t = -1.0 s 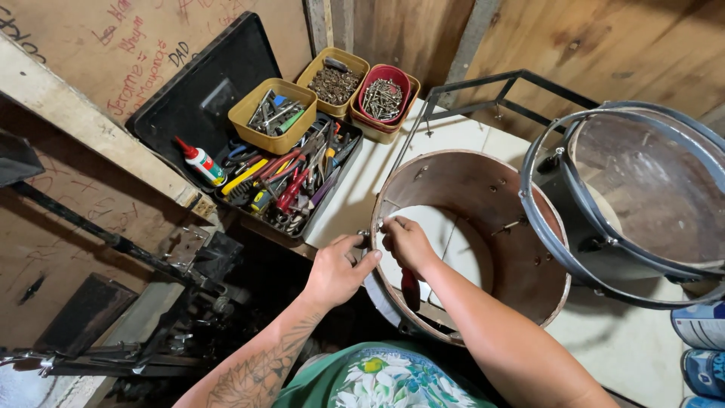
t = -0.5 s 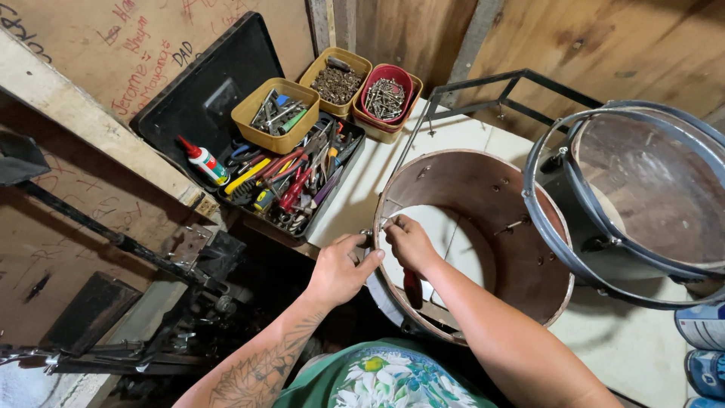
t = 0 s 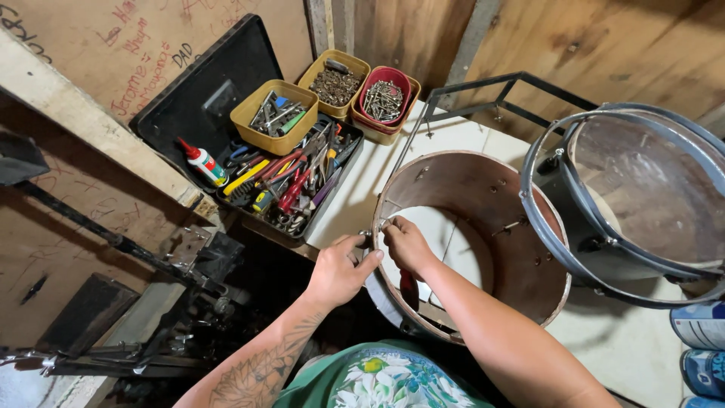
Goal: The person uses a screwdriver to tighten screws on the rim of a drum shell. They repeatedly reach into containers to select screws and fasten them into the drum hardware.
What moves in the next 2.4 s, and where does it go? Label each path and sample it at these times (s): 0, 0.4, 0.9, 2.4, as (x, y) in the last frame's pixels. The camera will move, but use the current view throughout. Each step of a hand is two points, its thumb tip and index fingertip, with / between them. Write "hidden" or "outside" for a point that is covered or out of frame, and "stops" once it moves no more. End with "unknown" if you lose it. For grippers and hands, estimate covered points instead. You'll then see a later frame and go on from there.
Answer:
red-handled screwdriver: (408, 283) (409, 284) (408, 283) (448, 245)
left hand: (378, 254)/(362, 240) (381, 253)/(365, 240) (380, 252)/(364, 240) (469, 305)/(462, 281)
right hand: (385, 224)/(384, 235) (383, 225)/(381, 235) (386, 225)/(384, 234) (460, 266)/(458, 240)

